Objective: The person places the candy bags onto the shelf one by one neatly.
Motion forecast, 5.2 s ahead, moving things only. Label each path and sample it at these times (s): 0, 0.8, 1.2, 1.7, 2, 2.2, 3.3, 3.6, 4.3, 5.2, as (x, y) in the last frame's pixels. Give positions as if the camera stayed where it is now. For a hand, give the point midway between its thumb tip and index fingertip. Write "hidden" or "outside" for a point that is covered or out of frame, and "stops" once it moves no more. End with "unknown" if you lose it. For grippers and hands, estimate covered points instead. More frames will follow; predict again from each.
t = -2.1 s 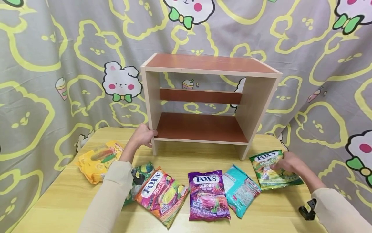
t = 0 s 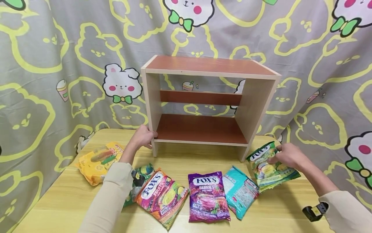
green Fox's candy bag: (270, 166) (256, 169) (241, 169) (229, 168) (223, 164) (222, 161) (223, 129) (224, 116) (228, 85) (229, 69)
right hand: (272, 158) (256, 162) (241, 157) (228, 159) (224, 158) (224, 155) (227, 120) (229, 108) (234, 70) (239, 59)

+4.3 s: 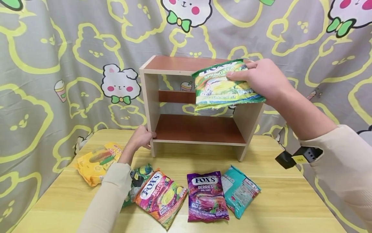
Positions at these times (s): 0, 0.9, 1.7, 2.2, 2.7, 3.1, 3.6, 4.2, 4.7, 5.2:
green Fox's candy bag: (226, 85) (227, 69) (228, 66) (224, 66) (218, 65) (214, 63) (214, 63) (213, 63) (210, 63) (192, 61)
right hand: (231, 70) (236, 60) (238, 62) (239, 63) (233, 63) (229, 64) (231, 63) (218, 75) (213, 76) (193, 75)

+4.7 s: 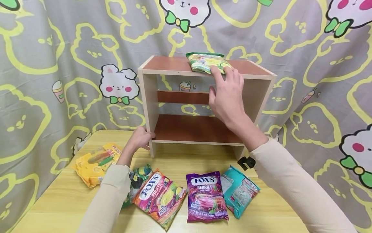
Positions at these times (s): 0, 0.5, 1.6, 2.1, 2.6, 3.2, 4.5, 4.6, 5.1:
green Fox's candy bag: (208, 63) (190, 61) (166, 60) stops
right hand: (211, 76) (191, 75) (161, 76) (161, 77) (171, 67) (185, 84) (228, 154) (230, 158) (235, 173)

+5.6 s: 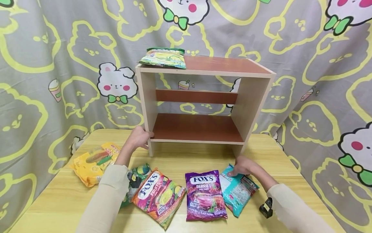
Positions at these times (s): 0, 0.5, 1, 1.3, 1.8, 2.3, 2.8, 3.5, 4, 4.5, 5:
teal Fox's candy bag: (238, 189) (239, 188) (239, 188) (239, 187) (239, 188) (239, 187) (241, 183) (245, 159) (243, 158) (245, 165) (241, 176)
right hand: (234, 173) (233, 173) (233, 171) (233, 169) (238, 172) (241, 174) (243, 169) (248, 149) (246, 151) (240, 163) (233, 177)

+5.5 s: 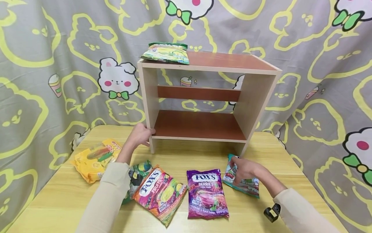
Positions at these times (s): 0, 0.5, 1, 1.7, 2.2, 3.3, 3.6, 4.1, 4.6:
right hand: (233, 177) (234, 172) (254, 171) (252, 175) (250, 171) (250, 169) (248, 164) (245, 159) (245, 157)

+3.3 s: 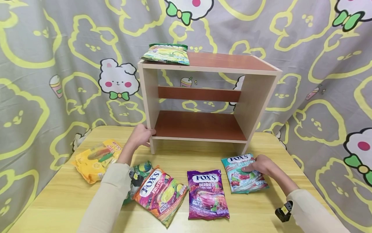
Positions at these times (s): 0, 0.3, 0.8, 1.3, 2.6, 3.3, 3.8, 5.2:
teal Fox's candy bag: (244, 173) (244, 172) (243, 170) (242, 170) (239, 168) (232, 162) (230, 152) (230, 92)
right hand: (250, 170) (248, 165) (246, 159) (246, 158) (241, 158) (234, 151) (232, 143) (231, 74)

